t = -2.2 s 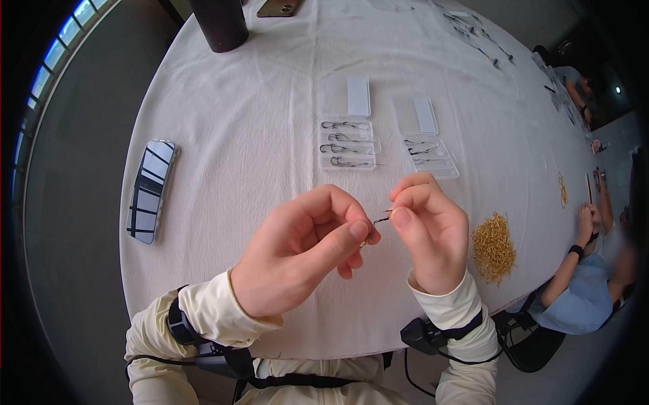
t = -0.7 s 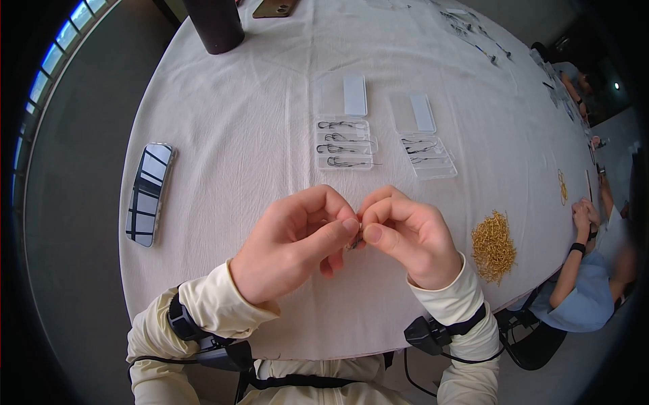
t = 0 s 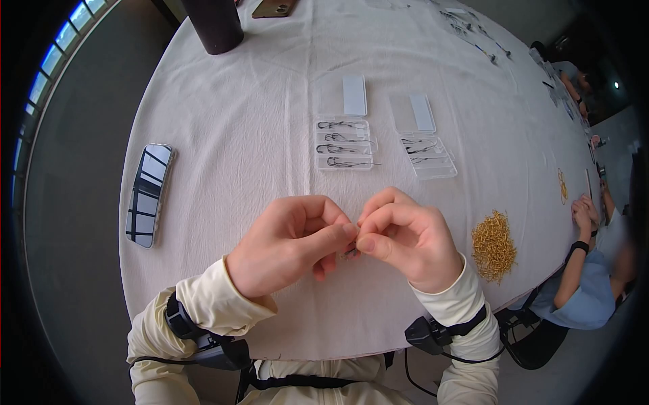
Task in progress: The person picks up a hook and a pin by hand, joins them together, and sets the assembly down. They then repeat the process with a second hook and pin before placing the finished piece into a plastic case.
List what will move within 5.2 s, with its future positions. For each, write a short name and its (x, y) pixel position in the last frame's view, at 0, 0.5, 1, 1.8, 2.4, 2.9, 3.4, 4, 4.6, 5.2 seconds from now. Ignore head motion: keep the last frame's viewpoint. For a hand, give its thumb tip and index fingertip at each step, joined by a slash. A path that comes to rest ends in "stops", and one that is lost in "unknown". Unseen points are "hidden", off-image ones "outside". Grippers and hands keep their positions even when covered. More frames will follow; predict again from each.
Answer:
black fishing hook with line: (353, 249) (354, 246) (356, 241) (358, 229) (360, 225) (357, 229) (363, 234) (371, 240) stops
left hand: (350, 229)/(347, 240) (352, 226)/(350, 236) (355, 221)/(351, 230) (346, 220)/(344, 220) (351, 214)/(343, 217) (352, 215)/(346, 217) (357, 230)/(354, 237) (345, 206)/(343, 218) (354, 228)/(349, 230) (360, 244)/(353, 244)
right hand: (362, 241)/(360, 241) (364, 239)/(366, 232) (364, 240)/(365, 232) (376, 232)/(378, 219) (369, 232)/(375, 220) (373, 231)/(374, 223) (383, 248)/(378, 242) (386, 238)/(390, 232) (384, 235)/(391, 228) (375, 235)/(381, 230)

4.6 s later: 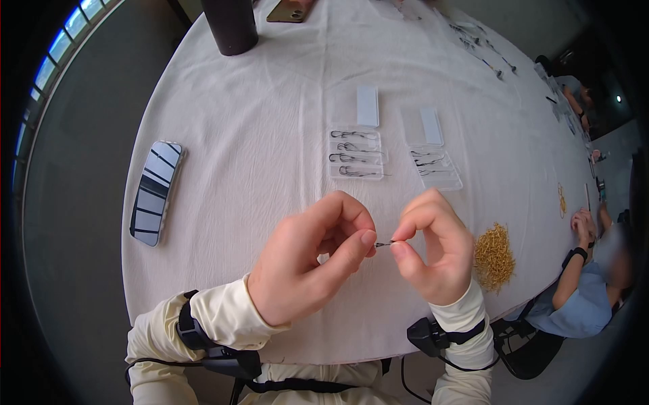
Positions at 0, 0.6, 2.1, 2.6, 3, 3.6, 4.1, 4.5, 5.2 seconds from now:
black fishing hook with line: (385, 244) (383, 244) (407, 227) (389, 232) (394, 234) (398, 230) (400, 231) (397, 234) (392, 242)
small gold pin: hidden hidden (377, 231) (379, 241) (390, 240) (395, 236) (397, 237) (398, 239) (395, 248)
left hand: (370, 236)/(364, 238) (373, 252)/(366, 251) (357, 206)/(359, 217) (359, 215)/(359, 217) (357, 213)/(357, 215) (365, 245)/(372, 216) (353, 240)/(357, 217) (359, 252)/(359, 238) (356, 231)/(362, 234)
right hand: (395, 244)/(404, 237) (387, 243)/(393, 239) (410, 229)/(410, 226) (396, 230)/(391, 226) (403, 230)/(398, 227) (410, 226)/(404, 223) (410, 226)/(405, 223) (408, 228)/(404, 225) (400, 240)/(399, 232)

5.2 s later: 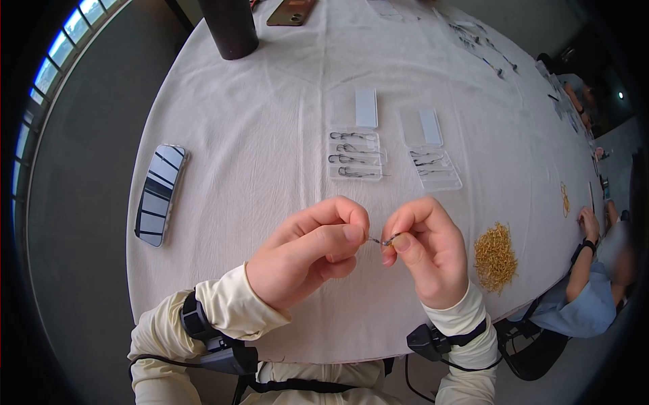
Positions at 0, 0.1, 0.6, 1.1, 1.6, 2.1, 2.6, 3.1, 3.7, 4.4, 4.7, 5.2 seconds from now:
black fishing hook with line: (388, 240) (388, 241) (391, 234) (385, 236) (393, 227) (394, 226) (402, 223) (399, 226) (383, 237) (390, 227) (386, 222) (402, 216)
small gold pin: (391, 246) (389, 244) (374, 235) (358, 224) (367, 230) hidden hidden hidden (363, 246) (373, 236) (383, 237) (398, 240)
left hand: (352, 229)/(358, 232) (352, 221)/(360, 228) (366, 234)/(366, 250) (352, 214)/(362, 226) (351, 215)/(358, 224) (356, 219)/(365, 228) (352, 210)/(362, 224) (354, 211)/(362, 226) (361, 221)/(360, 224) (363, 225)/(363, 229) (363, 228)/(360, 230) (367, 234)/(369, 236)
right hand: (396, 238)/(396, 230) (396, 238)/(395, 231) (399, 229)/(399, 224) (390, 236)/(391, 228) (398, 228)/(401, 224) (400, 226)/(400, 222) (410, 222)/(407, 216) (408, 224)/(405, 218) (390, 232)/(385, 228) (400, 222)/(393, 220) (394, 221)/(387, 216) (405, 219)/(407, 211)

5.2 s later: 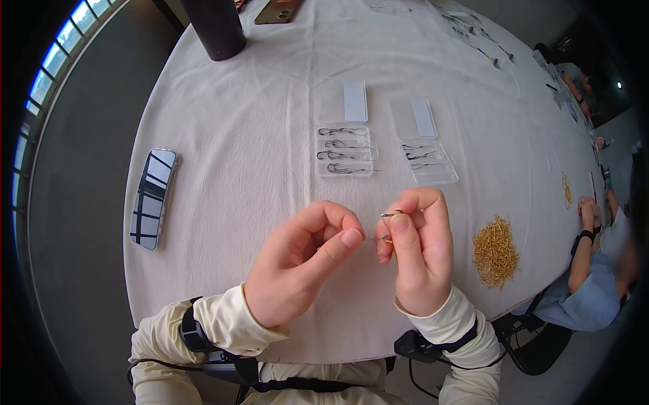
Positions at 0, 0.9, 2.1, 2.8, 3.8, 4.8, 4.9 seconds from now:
black fishing hook with line: (390, 215) (389, 219) (382, 219) (384, 213) (386, 217) (377, 242) (377, 241)
small gold pin: (387, 240) (386, 243) (357, 225) (379, 237) (375, 244) hidden hidden
left hand: (353, 235)/(356, 236) (359, 247)/(361, 249) (348, 221)/(350, 232) (352, 228)/(357, 234) (365, 247)/(365, 243) (353, 224)/(360, 236) (355, 223)/(363, 235)
right hand: (394, 218)/(396, 210) (394, 224)/(399, 216) (391, 217)/(388, 214) (392, 214)/(386, 210) (387, 224)/(393, 216) (381, 235)/(385, 229) (382, 235)/(384, 229)

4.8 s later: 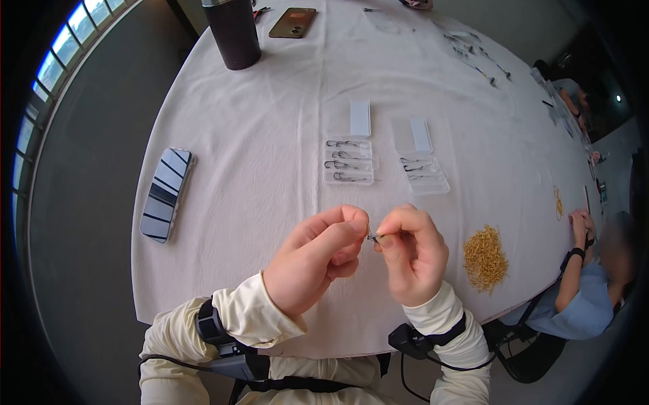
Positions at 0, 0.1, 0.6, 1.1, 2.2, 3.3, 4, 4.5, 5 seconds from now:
black fishing hook with line: (376, 238) (376, 237) (375, 235) (374, 230) (377, 232) (377, 233) (372, 236) (372, 232) (373, 265)
left hand: (357, 222)/(362, 232) (358, 221)/(364, 232) (360, 229)/(356, 232) (361, 231)/(357, 234) (366, 248)/(359, 244) (363, 246)/(355, 248) (359, 237)/(356, 234) (363, 238)/(358, 234) (362, 256)/(367, 260)
right hand: (380, 232)/(383, 227) (380, 233)/(382, 227) (381, 232)/(384, 227) (380, 230)/(385, 223) (377, 238)/(389, 236) (383, 249)/(384, 240) (372, 236)/(383, 229) (376, 238)/(381, 231) (383, 242)/(383, 231)

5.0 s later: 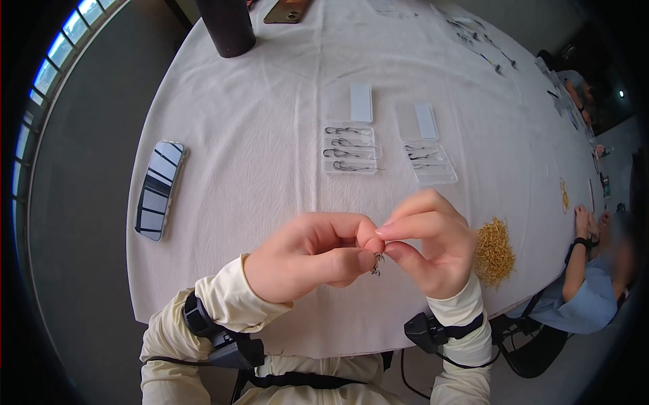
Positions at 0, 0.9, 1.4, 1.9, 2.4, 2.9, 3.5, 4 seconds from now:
black fishing hook with line: (377, 265) (385, 294) (398, 274) (396, 243) (397, 237) (389, 235) (384, 228) (393, 222)
small gold pin: hidden hidden (384, 273) (381, 249) (381, 239) hidden hidden hidden
left hand: (365, 255)/(370, 259) (379, 284)/(382, 295) (383, 267)/(379, 270) (374, 244)/(375, 245) (370, 226)/(368, 230) (367, 239)/(363, 232) (368, 234)/(359, 228) (364, 223)/(363, 221)
right hand: (388, 239)/(389, 227) (385, 285)/(394, 277) (403, 270)/(411, 262) (405, 245)/(413, 239) (408, 237)/(411, 235) (390, 241)/(397, 235) (389, 232)/(396, 228) (405, 217)/(401, 216)

